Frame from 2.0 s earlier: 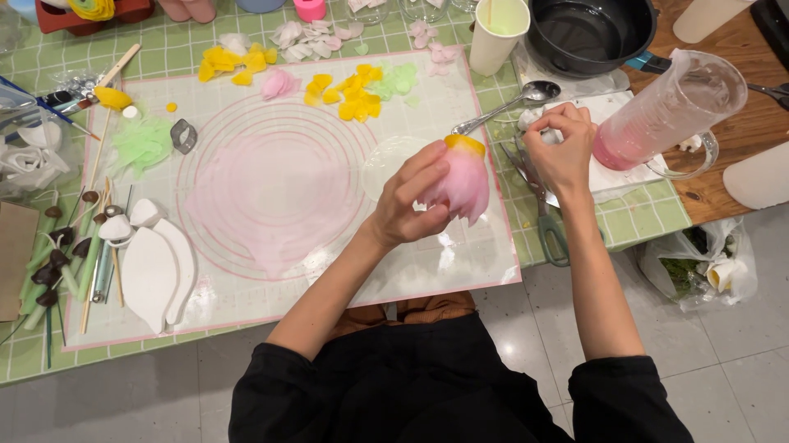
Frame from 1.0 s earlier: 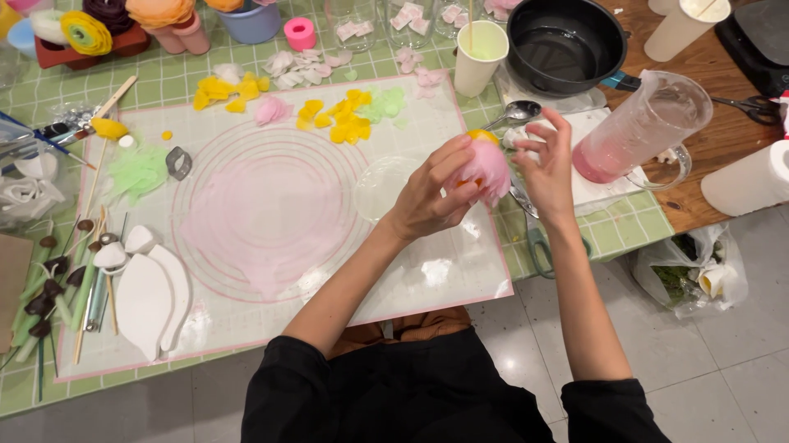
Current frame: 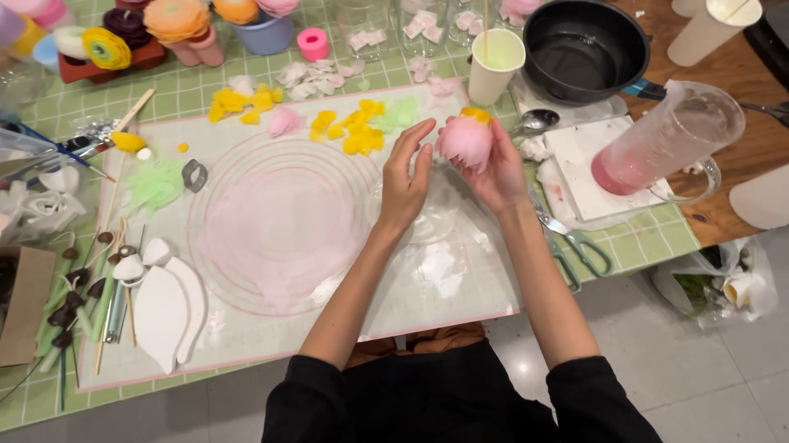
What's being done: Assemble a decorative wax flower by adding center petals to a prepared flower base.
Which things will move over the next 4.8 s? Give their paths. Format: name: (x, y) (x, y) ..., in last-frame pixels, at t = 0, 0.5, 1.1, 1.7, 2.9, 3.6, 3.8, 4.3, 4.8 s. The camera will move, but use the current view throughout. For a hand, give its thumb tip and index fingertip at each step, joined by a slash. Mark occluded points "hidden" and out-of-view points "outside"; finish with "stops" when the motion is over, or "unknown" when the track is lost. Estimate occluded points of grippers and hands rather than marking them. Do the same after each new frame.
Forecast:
pink wax flower with yellow center: (466, 140) (482, 151) (470, 158) (486, 155) (490, 162) (510, 159) (513, 160) (506, 154) (495, 159)
thin pale pink wax petal: hidden hidden hidden hidden (560, 50) (568, 57) (569, 58) (573, 62) (550, 54)
left hand: (430, 146)/(433, 122) (475, 181)/(449, 128) (485, 194)/(457, 134) (270, 120)/(269, 108) (563, 38)/(562, 28) (560, 56)/(569, 51) (557, 58)/(564, 53) (569, 44)/(577, 40) (541, 48)/(544, 40)
right hand: (498, 119)/(463, 111) (526, 126)/(468, 116) (500, 133)/(455, 135) (517, 132)/(471, 127) (519, 144)/(483, 133) (528, 138)/(495, 128) (527, 140)/(503, 137) (530, 139)/(502, 128) (538, 140)/(495, 134)

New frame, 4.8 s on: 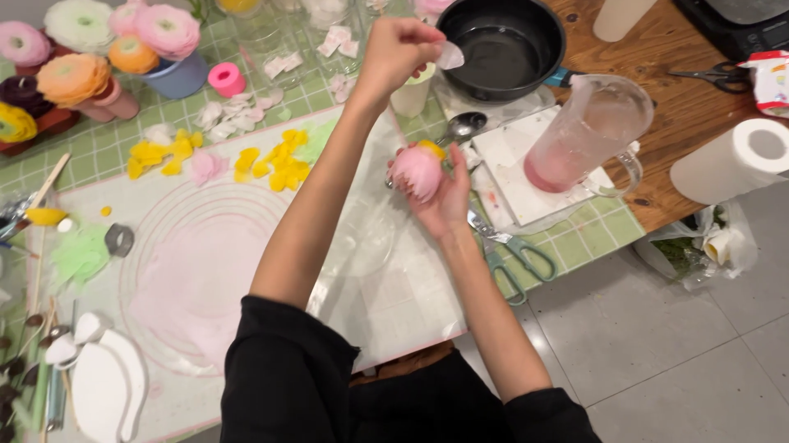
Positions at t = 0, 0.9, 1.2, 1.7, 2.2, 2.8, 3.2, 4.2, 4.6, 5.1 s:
thin pale pink wax petal: (449, 55) (392, 159) hidden hidden hidden hidden hidden hidden hidden hidden
left hand: (438, 51)/(440, 42) (387, 149)/(390, 135) (391, 151)/(396, 139) (390, 188)/(401, 171) (389, 195)/(402, 181) (395, 191)/(412, 172) (396, 191)/(409, 172) (431, 209)/(432, 143) (414, 185)/(433, 155) (410, 187)/(430, 159)
right hand: (454, 145)/(412, 145) (432, 140)/(392, 147) (430, 140)/(391, 149) (430, 142)/(398, 154) (415, 148)/(399, 160) (420, 148)/(401, 155) (420, 150)/(400, 156) (455, 141)/(423, 139) (449, 141)/(420, 146) (441, 143)/(421, 149)

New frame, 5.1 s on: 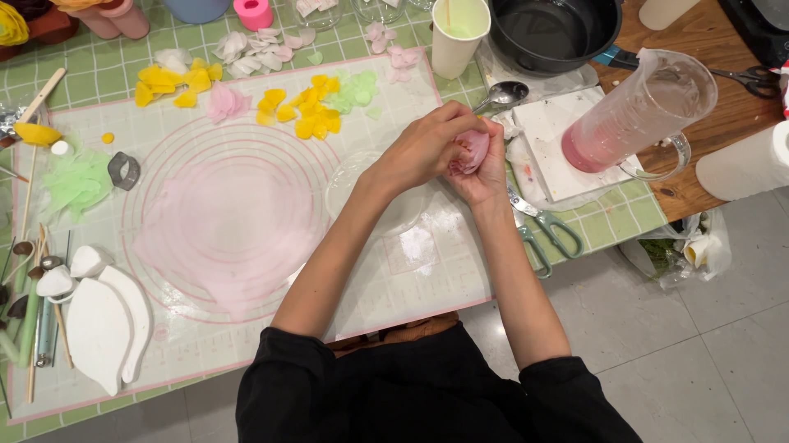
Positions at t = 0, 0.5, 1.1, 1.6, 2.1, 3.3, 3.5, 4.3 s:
pink wax flower with yellow center: (471, 149) (465, 146) (459, 141) (461, 142) (466, 140) (483, 132) (479, 128) (474, 139)
left hand: (460, 156)/(488, 129) (455, 155)/(471, 118) (454, 150)/(469, 114) (454, 151)/(471, 115) (464, 159)/(476, 99) (485, 172)/(483, 96) (478, 169)/(481, 93) (252, 54)/(248, 23)

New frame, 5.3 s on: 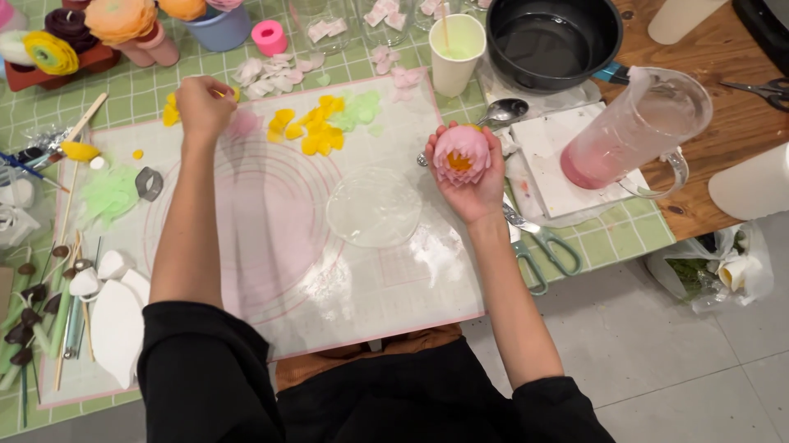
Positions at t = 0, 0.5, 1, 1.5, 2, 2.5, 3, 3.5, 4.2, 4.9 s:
pink wax flower with yellow center: (462, 155) (460, 159) (474, 153) (475, 152) (463, 157) (464, 156) (466, 157) (465, 163) (463, 168) (449, 165)
thin pale pink wax petal: hidden (532, 14) (538, 34) (542, 49) (537, 28) hidden hidden hidden hidden hidden
left hand: (227, 99)/(228, 90) outside (536, 27)/(542, 25) (540, 26)/(546, 23) (529, 14)/(528, 7) (473, 125)/(476, 120) (450, 159)/(467, 146) (448, 166)/(461, 156) (448, 164)/(465, 151) (466, 130)/(459, 126)
right hand: (486, 127)/(454, 124) (487, 133)/(455, 129) (494, 129)/(461, 122) (497, 129)/(464, 124) (490, 136)/(459, 126) (494, 129)/(458, 124) (491, 125)/(458, 129) (475, 130)/(455, 134) (473, 135)/(458, 139) (468, 135)/(444, 131)

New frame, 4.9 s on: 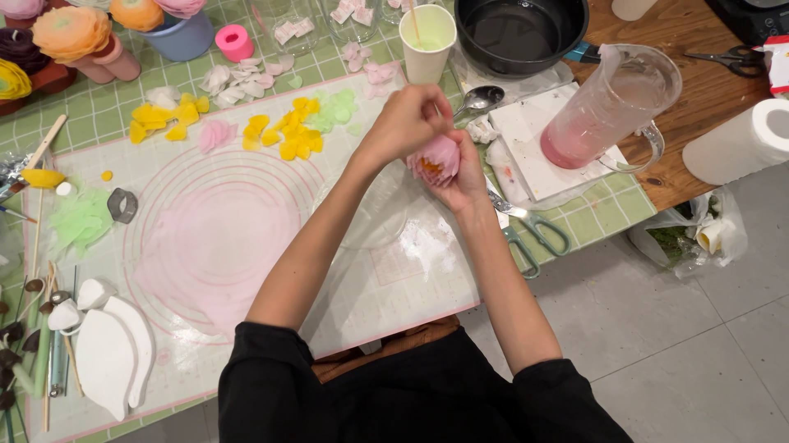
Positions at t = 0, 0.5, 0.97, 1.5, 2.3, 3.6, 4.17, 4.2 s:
pink wax flower with yellow center: (435, 159) (461, 137) (458, 127) (454, 129) (447, 130) (449, 133) (453, 138) (452, 138)
left hand: (449, 123)/(441, 119) (459, 180)/(465, 98) (462, 163)/(451, 92) (458, 175)/(462, 88) (449, 156)/(457, 110) (448, 159)/(453, 111) (449, 158)/(457, 117) (449, 158)/(456, 117)
right hand: (451, 127)/(426, 125) (478, 125)/(440, 115) (484, 118)/(444, 106) (483, 115)/(450, 105) (471, 120)/(448, 105) stops

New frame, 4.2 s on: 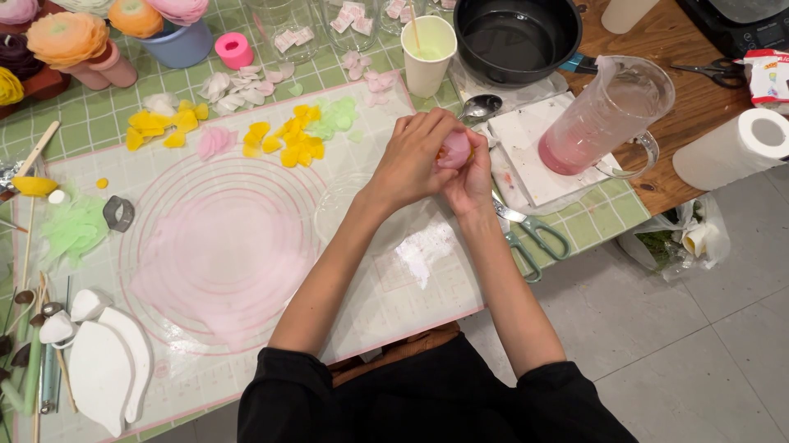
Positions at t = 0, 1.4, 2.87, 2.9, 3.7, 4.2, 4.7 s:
pink wax flower with yellow center: (454, 149) (456, 138) (440, 144) (439, 142) (451, 128) (454, 144) (455, 143)
thin pale pink wax petal: hidden hidden hidden hidden (211, 103) (478, 16) (515, 30)
left hand: (451, 169)/(459, 128) (463, 169)/(458, 107) (206, 114)/(193, 84) (185, 116)/(175, 90) (213, 98)/(207, 99) (478, 8)/outside (517, 20)/(518, 14)
right hand: (472, 129)/(448, 121) (477, 125)/(441, 116) (472, 129)/(424, 121) (470, 128)/(423, 120) (478, 127)/(422, 126) (466, 137)/(421, 139) (467, 138)/(434, 138)

